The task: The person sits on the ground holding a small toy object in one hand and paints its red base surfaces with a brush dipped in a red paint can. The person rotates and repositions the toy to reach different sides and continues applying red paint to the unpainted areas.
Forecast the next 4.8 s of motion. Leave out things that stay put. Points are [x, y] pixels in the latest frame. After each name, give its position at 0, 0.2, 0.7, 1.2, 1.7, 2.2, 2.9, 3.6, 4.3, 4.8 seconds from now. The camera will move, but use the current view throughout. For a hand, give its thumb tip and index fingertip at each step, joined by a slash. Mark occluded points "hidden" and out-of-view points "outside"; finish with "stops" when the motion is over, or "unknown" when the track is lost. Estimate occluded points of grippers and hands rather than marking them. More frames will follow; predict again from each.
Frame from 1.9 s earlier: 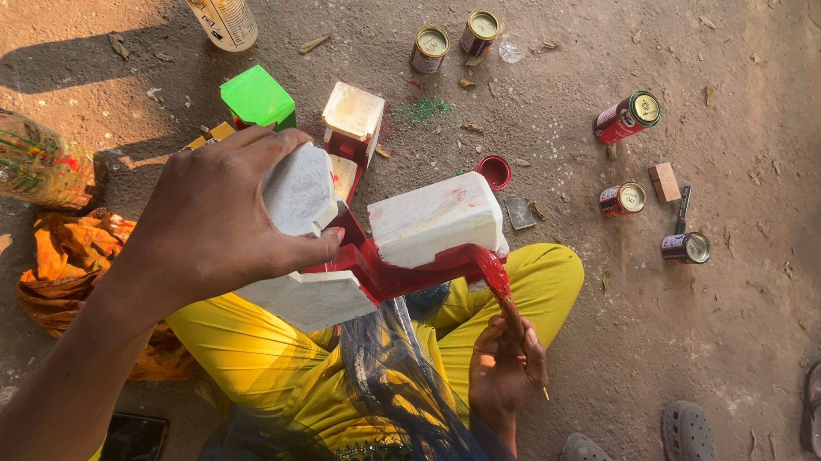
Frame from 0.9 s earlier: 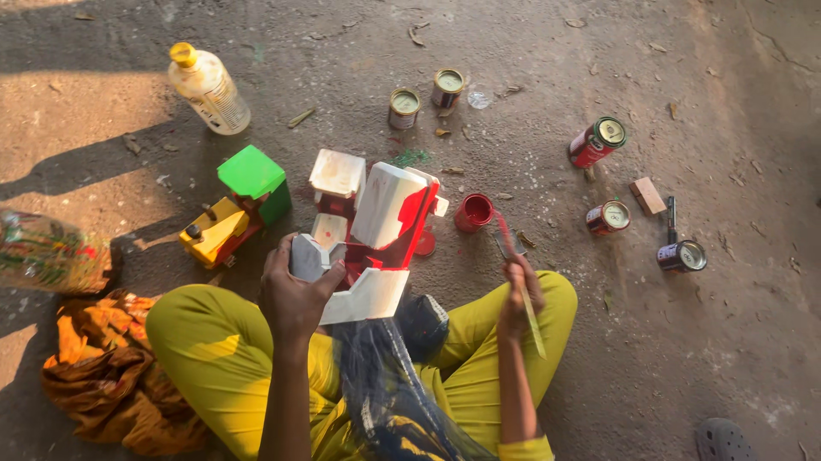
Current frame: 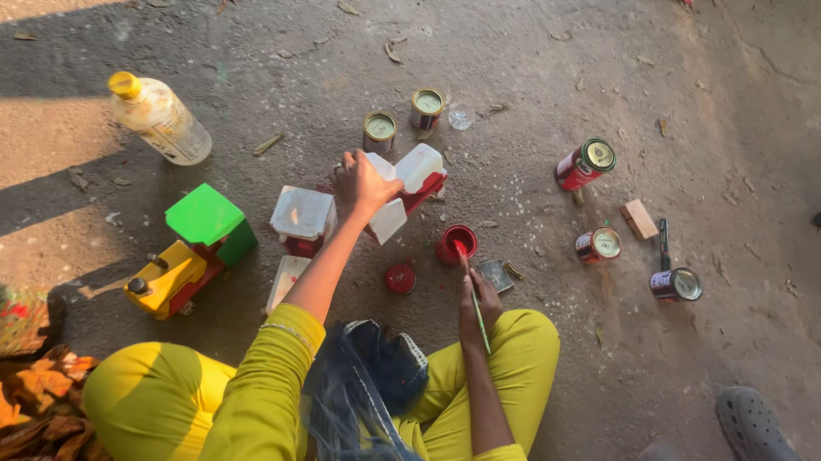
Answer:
paintbrush with green handle and red tip: [473, 297] [475, 302] [481, 317] [488, 321] [503, 315] [504, 305] [471, 232] [473, 232] [476, 230] [480, 231]
left hand: [397, 181]/[361, 158] [392, 184]/[359, 165] [399, 193]/[347, 174] [397, 188]/[346, 171] [395, 190]/[343, 163] [395, 185]/[343, 162] [379, 192]/[337, 162] [379, 197]/[335, 165] stops
right hand: [467, 274]/[473, 265] [472, 284]/[475, 275] [479, 300]/[484, 290] [484, 303]/[489, 294] [512, 298]/[501, 286] [502, 281]/[498, 273] [464, 213]/[459, 204] [464, 213]/[460, 205] [471, 213]/[466, 205] [475, 212]/[471, 205]

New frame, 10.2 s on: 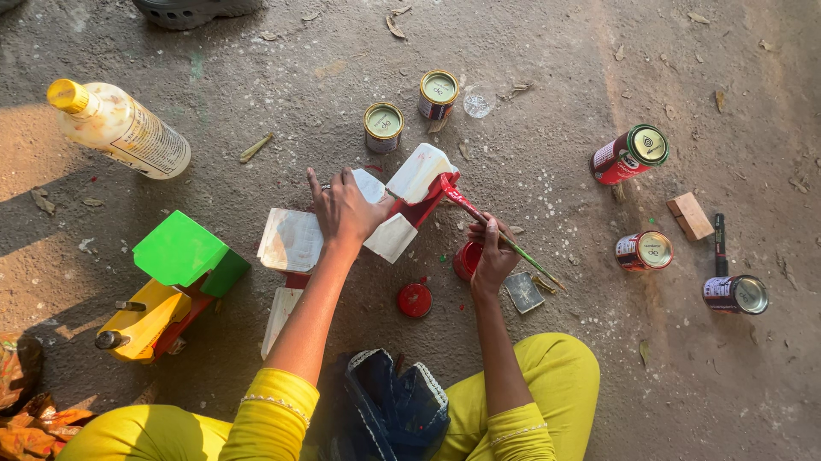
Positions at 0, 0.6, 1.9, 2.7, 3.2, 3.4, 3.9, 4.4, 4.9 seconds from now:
white and red wooden toy truck: [404, 201] [402, 201] [414, 229] [379, 418] [378, 431] [375, 432] stops
paintbrush with green handle and red tip: [502, 236] [507, 236] [585, 329] [540, 448] [535, 449] [533, 456] outside outside outside
left hand: [400, 199]/[341, 164] [396, 198]/[341, 167] [391, 227]/[356, 177] outside/[211, 412] outside/[207, 436] stops
right hand: [494, 215]/[487, 207] [498, 215]/[493, 207] [575, 310]/[575, 294] outside outside outside outside outside outside

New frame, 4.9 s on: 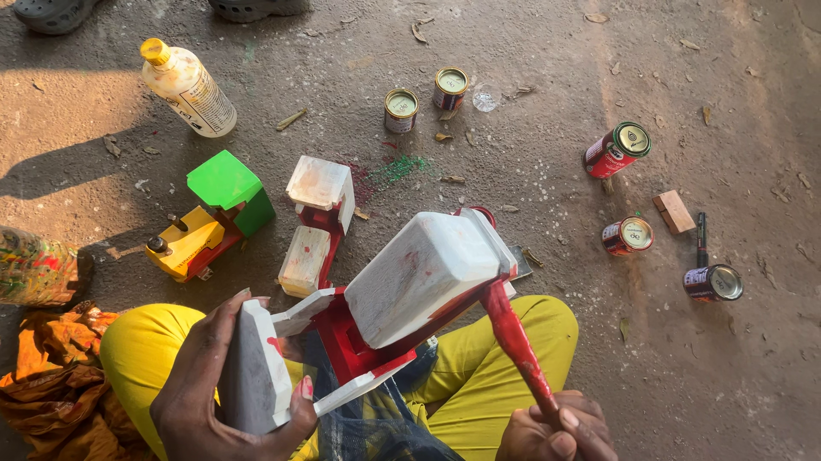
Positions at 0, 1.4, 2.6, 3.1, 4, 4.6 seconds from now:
paintbrush with green handle and red tip: [543, 394] [518, 385] [514, 379] [515, 380] [521, 379] [537, 374]
left hand: [297, 385]/[239, 295] [314, 368]/[246, 284] [326, 361]/[254, 284] stops
right hand: [571, 439]/[574, 421] [551, 428]/[548, 407] [534, 408]/[541, 397] [528, 406]/[533, 388] [539, 410]/[550, 395] [554, 405]/[554, 394]

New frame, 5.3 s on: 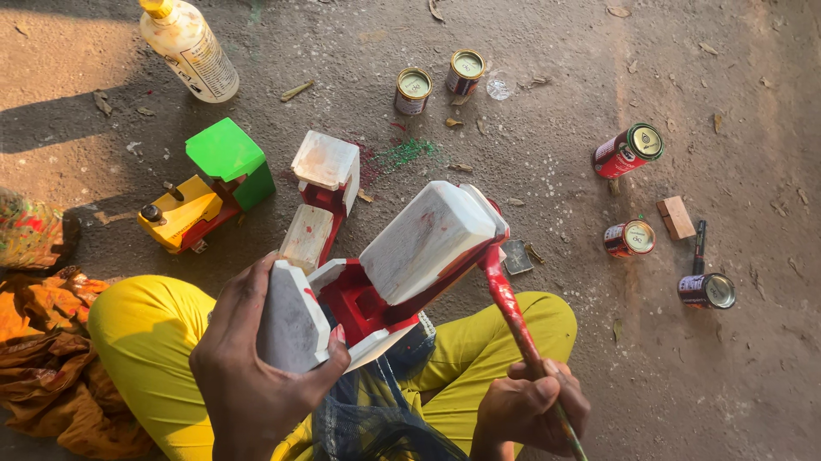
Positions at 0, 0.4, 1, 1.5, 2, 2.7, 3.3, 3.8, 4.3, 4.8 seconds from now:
white and red wooden toy truck: [378, 278] [377, 274] [393, 224] [443, 108] [422, 124] [391, 119] [363, 108] [366, 108] [389, 101] [370, 79]
paintbrush with green handle and red tip: [534, 361] [502, 367] [562, 356] [543, 285] [534, 289] [540, 299] [534, 308] [535, 307] [547, 292] [574, 284]
left hand: [336, 333]/[268, 255] [338, 324]/[271, 250] [360, 252]/[305, 183] [452, 109]/[431, 52] [405, 125]/[435, 65] [361, 102]/[415, 81] [353, 65]/[391, 72] [359, 67]/[401, 74] [402, 56]/[431, 53] [341, 100]/[325, 29]
right hand: [550, 384]/[550, 377] [516, 384]/[519, 374] [589, 381]/[575, 375] [540, 266]/[542, 256] [525, 272]/[528, 262] [533, 286]/[533, 276] [528, 296]/[528, 288] [527, 294]/[527, 285] [549, 285]/[549, 277] [572, 267]/[570, 260]

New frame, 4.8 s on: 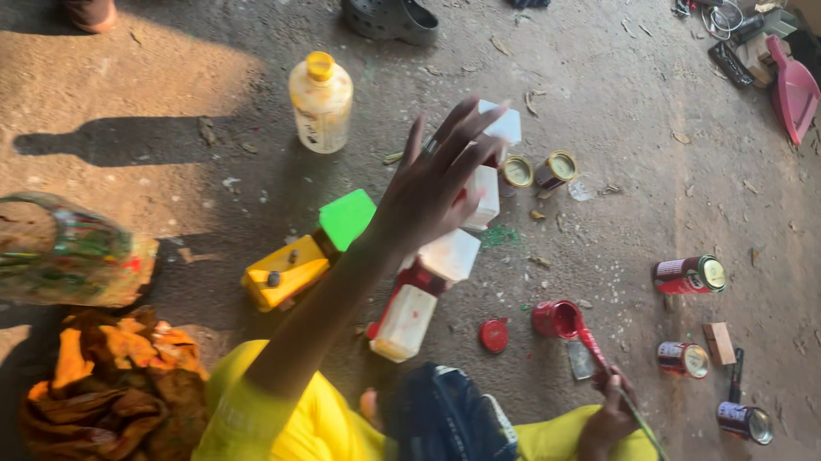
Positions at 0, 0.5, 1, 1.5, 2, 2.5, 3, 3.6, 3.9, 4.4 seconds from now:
white and red wooden toy truck: [484, 164] [484, 164] [484, 164] [453, 161] [529, 128] [656, 205] [604, 193] [582, 190] [597, 206] [582, 223]
paintbrush with green handle and red tip: [618, 388] [625, 388] [584, 392] [565, 395] [560, 373] [585, 361] [595, 365] [594, 366] [601, 372] [610, 373]
left hand: [475, 193]/[498, 138] [388, 282]/[384, 258] [475, 180]/[485, 137] [448, 126]/[459, 105] [494, 64]/[520, 39] [631, 120]/[628, 104] [591, 335]/[576, 327] [601, 331]/[581, 316] [627, 123]/[597, 116] [588, 94]/[562, 92]
right hand: [619, 371]/[616, 361] [620, 370]/[619, 358] [578, 374]/[578, 361] [561, 380]/[561, 367] [559, 363]/[558, 350] [590, 340]/[581, 330] [600, 340]/[591, 329] [601, 341]/[590, 329] [618, 370]/[607, 353] [633, 392]/[620, 374]

